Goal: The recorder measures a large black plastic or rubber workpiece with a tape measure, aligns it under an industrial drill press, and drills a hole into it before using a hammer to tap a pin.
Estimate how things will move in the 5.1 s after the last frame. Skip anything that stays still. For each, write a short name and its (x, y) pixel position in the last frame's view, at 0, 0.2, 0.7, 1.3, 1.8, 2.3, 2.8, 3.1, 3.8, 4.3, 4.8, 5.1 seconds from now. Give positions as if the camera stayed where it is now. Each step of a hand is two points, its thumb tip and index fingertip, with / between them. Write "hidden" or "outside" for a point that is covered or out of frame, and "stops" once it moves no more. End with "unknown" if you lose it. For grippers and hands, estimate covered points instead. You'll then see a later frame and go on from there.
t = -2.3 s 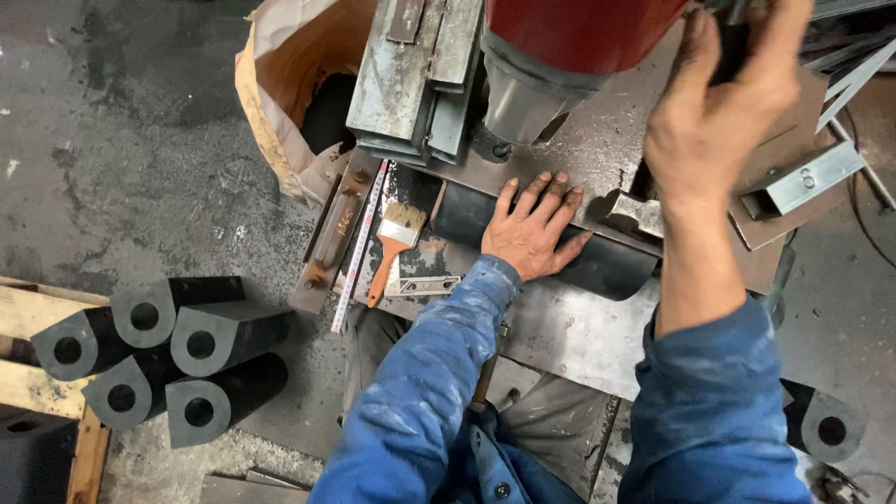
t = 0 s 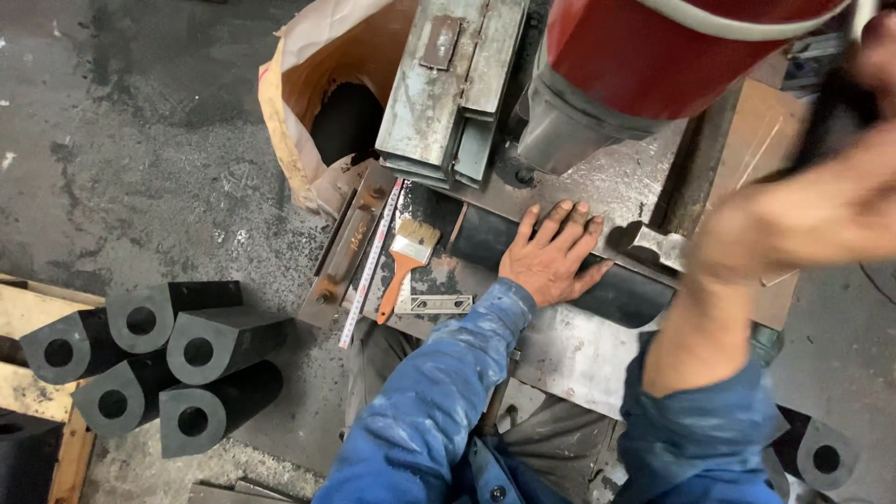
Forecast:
drill press feed handle with black grip: (840, 112) (745, 88) (760, 65) (753, 70) stops
right hand: (874, 132)/(839, 69) (761, 115)/(813, 55) (741, 46)/(756, 10) (698, 288)/(729, 276) (674, 290)/(707, 281) (645, 317)/(706, 308) (619, 320)/(653, 305) (615, 326)/(647, 310) (619, 328)/(642, 308) (634, 296)/(645, 277) (656, 288)/(649, 272) (656, 288)/(646, 273)

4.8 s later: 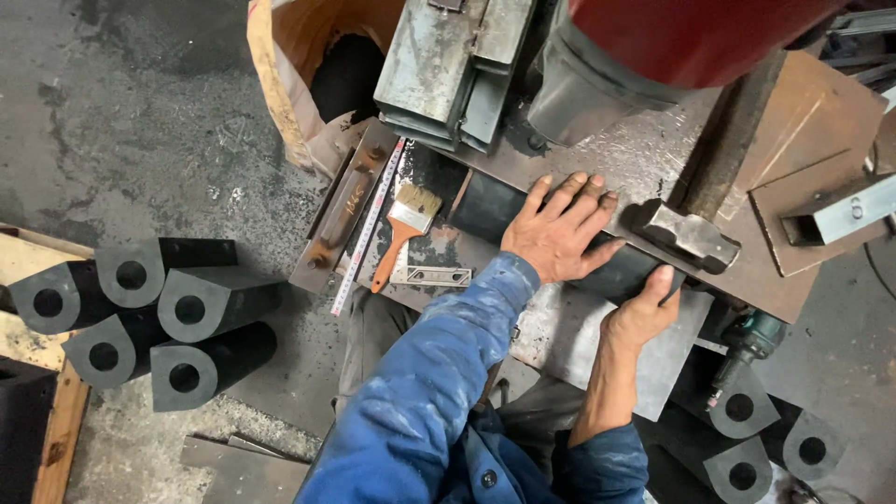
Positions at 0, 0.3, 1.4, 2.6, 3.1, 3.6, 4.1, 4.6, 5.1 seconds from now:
drill press feed handle with black grip: (811, 26) (811, 26) (811, 26) (811, 26) (811, 26) (811, 26) (811, 26) (789, 76) (778, 37)
right hand: (668, 270)/(660, 253) (668, 270)/(657, 255) (652, 275)/(651, 263) (657, 272)/(660, 258) (658, 270)/(658, 256) (797, 294)/(866, 281) (867, 161)/outside (779, 97)/(863, 42) (758, 43)/outside

